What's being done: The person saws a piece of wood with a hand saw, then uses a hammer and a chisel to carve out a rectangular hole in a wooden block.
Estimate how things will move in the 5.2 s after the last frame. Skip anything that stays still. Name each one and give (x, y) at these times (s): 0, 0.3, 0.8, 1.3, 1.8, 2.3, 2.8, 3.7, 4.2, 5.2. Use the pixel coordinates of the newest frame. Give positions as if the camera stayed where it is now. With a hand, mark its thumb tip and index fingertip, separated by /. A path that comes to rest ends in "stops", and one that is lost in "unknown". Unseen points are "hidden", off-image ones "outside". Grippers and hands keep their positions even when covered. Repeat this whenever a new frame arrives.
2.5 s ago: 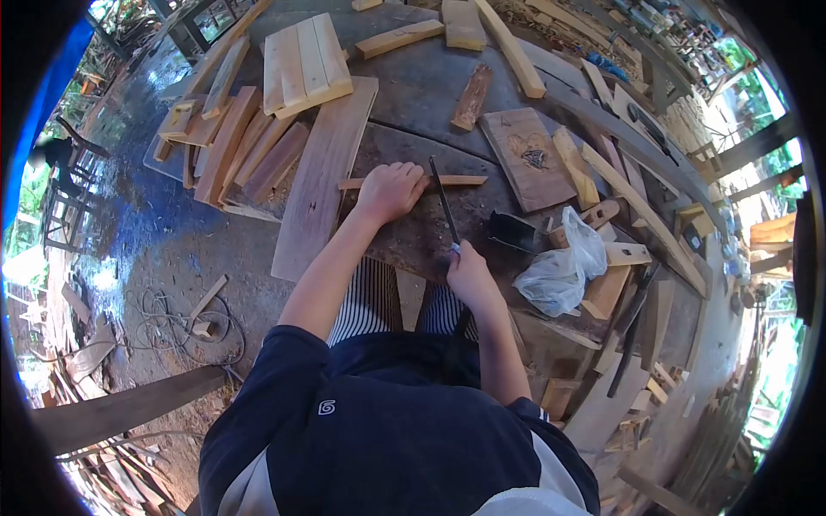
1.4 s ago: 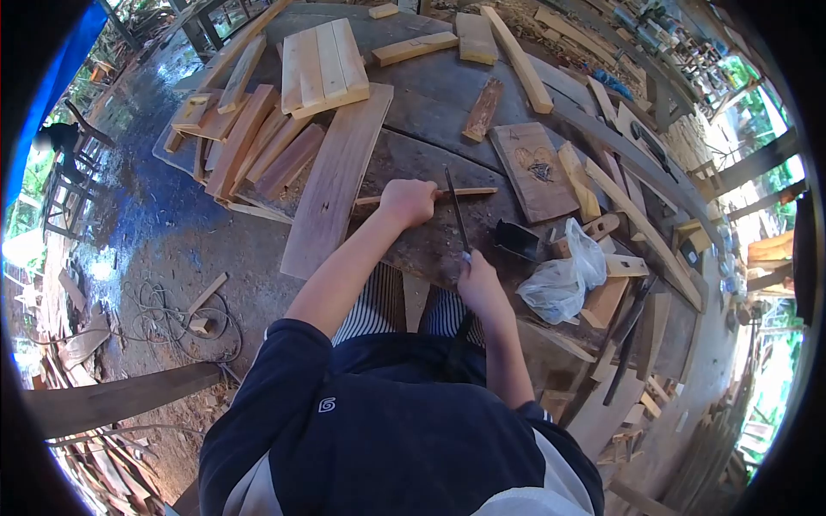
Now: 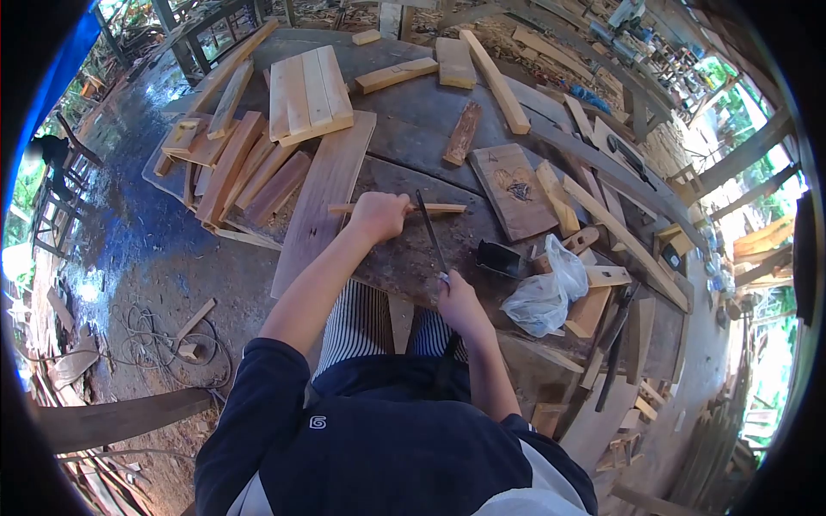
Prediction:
small hand saw: (432, 239) (417, 216) (413, 213) (419, 221) (425, 241) (421, 228) (419, 219) (424, 231) (428, 234) (420, 221)
right hand: (441, 281)/(444, 284) (425, 252)/(427, 254) (424, 246)/(426, 247) (429, 266)/(431, 268) (436, 283)/(438, 285) (433, 273)/(435, 274) (431, 256)/(433, 256) (439, 272)/(439, 272) (440, 275)/(439, 272) (434, 259)/(434, 259)

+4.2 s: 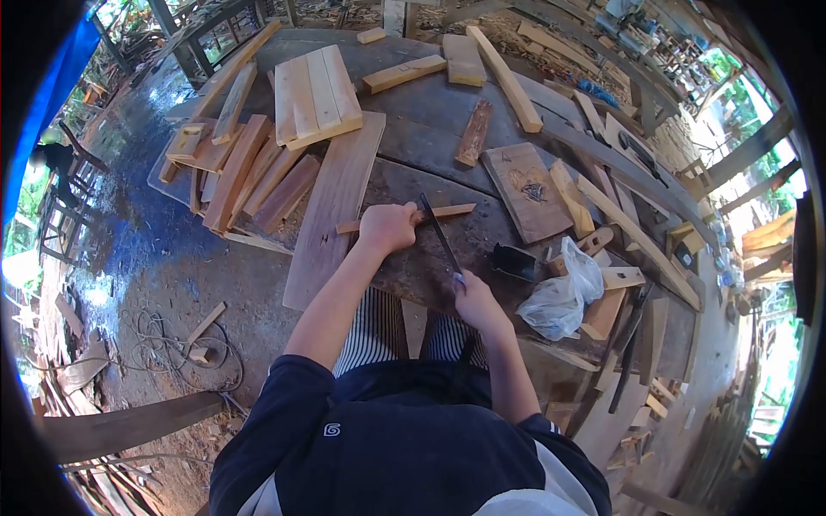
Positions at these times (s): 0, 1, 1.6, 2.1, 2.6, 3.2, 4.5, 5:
small hand saw: (443, 239) (435, 225) (434, 226) (431, 213) stops
right hand: (456, 280)/(454, 277) (449, 265)/(449, 264) (449, 269)/(451, 270) (443, 249)/(443, 246) stops

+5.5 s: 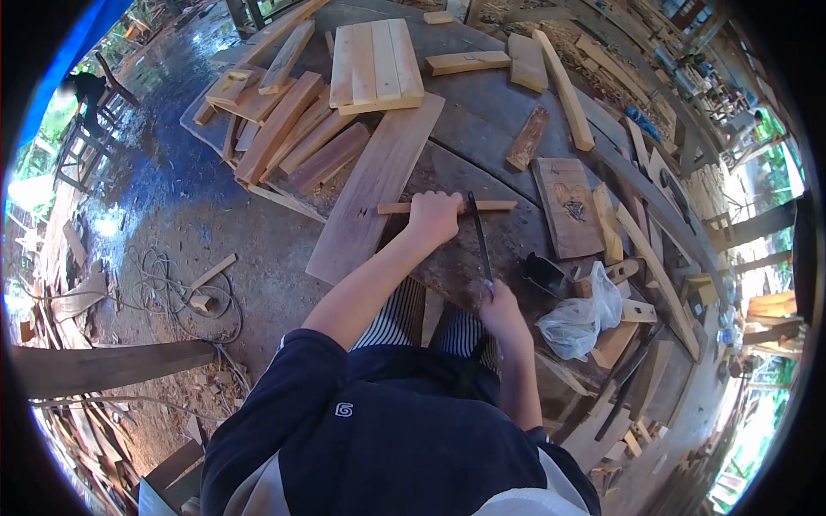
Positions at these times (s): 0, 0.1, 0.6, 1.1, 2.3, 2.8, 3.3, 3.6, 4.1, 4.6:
small hand saw: (481, 243) (482, 231) (479, 233) (480, 237) (476, 222) (469, 198) (472, 207) (481, 235) (471, 200) (484, 225)
right hand: (485, 288)/(487, 290) (489, 271)/(490, 273) (485, 277)/(486, 276) (486, 283)/(487, 280) (485, 267)/(483, 263) (477, 239)/(477, 237) (478, 249)/(479, 247) (487, 276)/(486, 276) (479, 241)/(479, 242) (496, 270)/(496, 270)

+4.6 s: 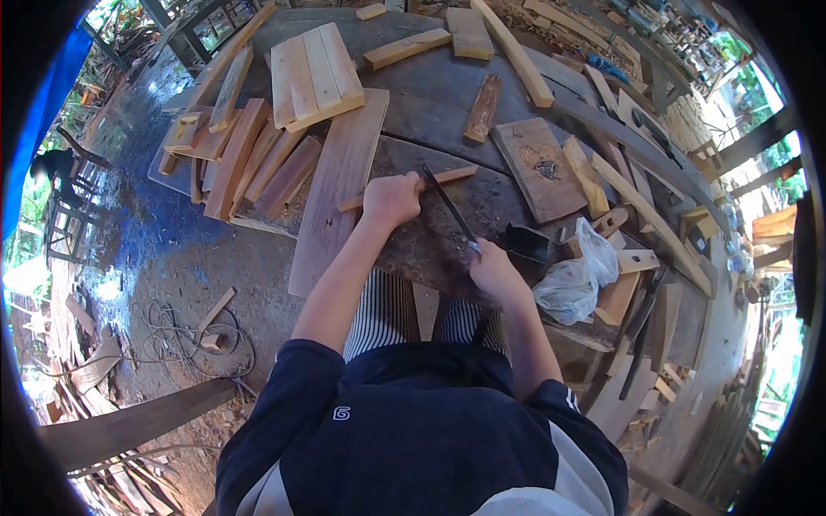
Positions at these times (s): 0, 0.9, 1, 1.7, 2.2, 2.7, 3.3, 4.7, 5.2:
thin wooden strip: (408, 187) (416, 197) (415, 197) (437, 219) (437, 218) (411, 199) stops
small hand saw: (450, 208) (445, 204) (453, 224) (458, 215) (458, 211) (438, 207) (433, 196) (445, 216) (448, 225)
left hand: (418, 188)/(409, 187) (424, 199)/(417, 197) (424, 199)/(416, 198) (437, 223)/(434, 218) (436, 224)/(434, 219) (418, 201)/(410, 202) stops
right hand: (473, 250)/(474, 250) (460, 249)/(461, 247) (466, 268)/(466, 265) (463, 255)/(465, 257) (462, 257)/(468, 261) (444, 247)/(450, 248) (442, 236)/(445, 234) (457, 259)/(464, 257) (461, 269)/(466, 272)

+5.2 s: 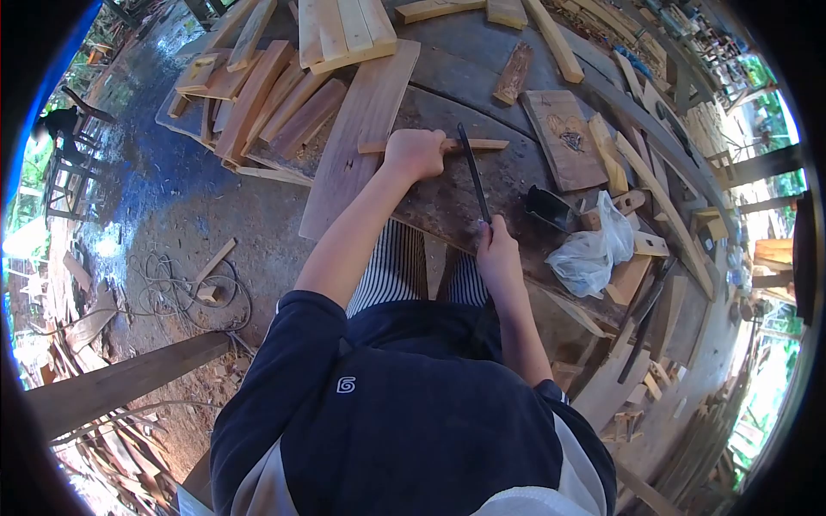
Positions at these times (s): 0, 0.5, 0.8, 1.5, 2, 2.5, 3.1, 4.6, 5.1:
thin wooden strip: (432, 146) (433, 145) (430, 142) (435, 145) (436, 149) (427, 141) (434, 145) (438, 150) (550, 176)
small hand saw: (475, 178) (472, 184) (463, 153) (483, 182) (480, 183) (478, 201) (547, 247) (642, 264) (639, 264)
left hand: (443, 147)/(435, 146) (444, 146)/(434, 147) (441, 141)/(433, 143) (443, 149)/(436, 148) (444, 153)/(437, 152) (441, 144)/(432, 145) (459, 148)/(433, 154) (455, 151)/(438, 153) (565, 174)/(552, 171)
right hand: (485, 224)/(488, 228) (483, 234)/(487, 235) (477, 196)/(481, 198) (502, 228)/(503, 231) (501, 226)/(501, 231) (492, 244)/(497, 248) (552, 294)/(551, 297) (614, 297)/(633, 285) (609, 292)/(628, 286)

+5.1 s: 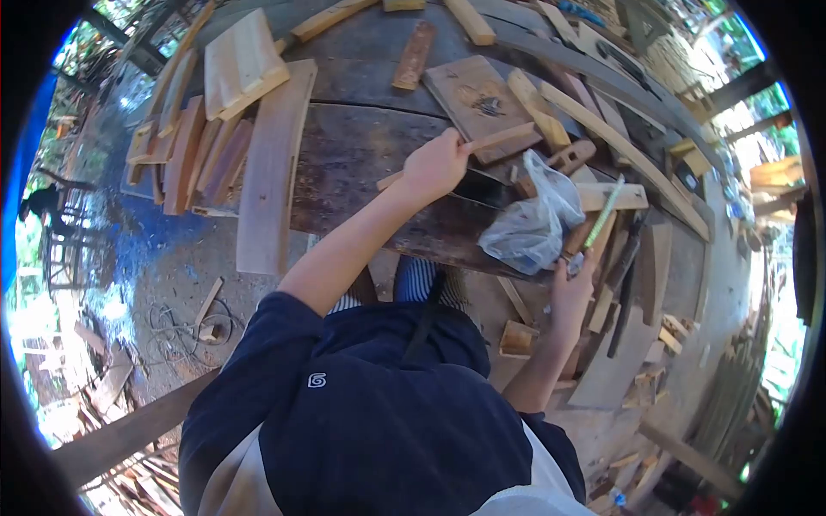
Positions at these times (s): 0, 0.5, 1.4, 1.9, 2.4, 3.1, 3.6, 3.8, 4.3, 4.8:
thin wooden strip: (458, 152) (549, 157) (532, 157) stops
small hand saw: (599, 223) (626, 230) (601, 237) stops
wooden block with rectangular holes: (561, 163) (561, 163) (481, 101) (393, 167) (387, 185) stops
wooden-handled chisel: (626, 255) (626, 255) (655, 264) (503, 253) (407, 306) (453, 267) (483, 195) (478, 187) (477, 187) (470, 181)
dark-handled hammer: (625, 301) (625, 301) (625, 301) (625, 301) (635, 275) (655, 330) (624, 310) (611, 290) (588, 269) (575, 263)
left hand: (468, 146)/(456, 147) (562, 193)/(561, 161) (467, 148)/(451, 122) (423, 237)/(402, 179) (401, 308)/(402, 294) (443, 270)/(437, 250) (465, 212)/(465, 195) (463, 207)/(463, 189) (460, 204)/(462, 190) (454, 202)/(457, 187)
right hand: (562, 263)/(588, 251) (595, 258)/(616, 255) (655, 274)/(655, 276) (516, 267)/(520, 255) (630, 277)/(643, 278) (647, 322)/(646, 315) (606, 319)/(614, 301) (593, 302)/(601, 283) (576, 283)/(582, 263) (555, 286)/(567, 266)

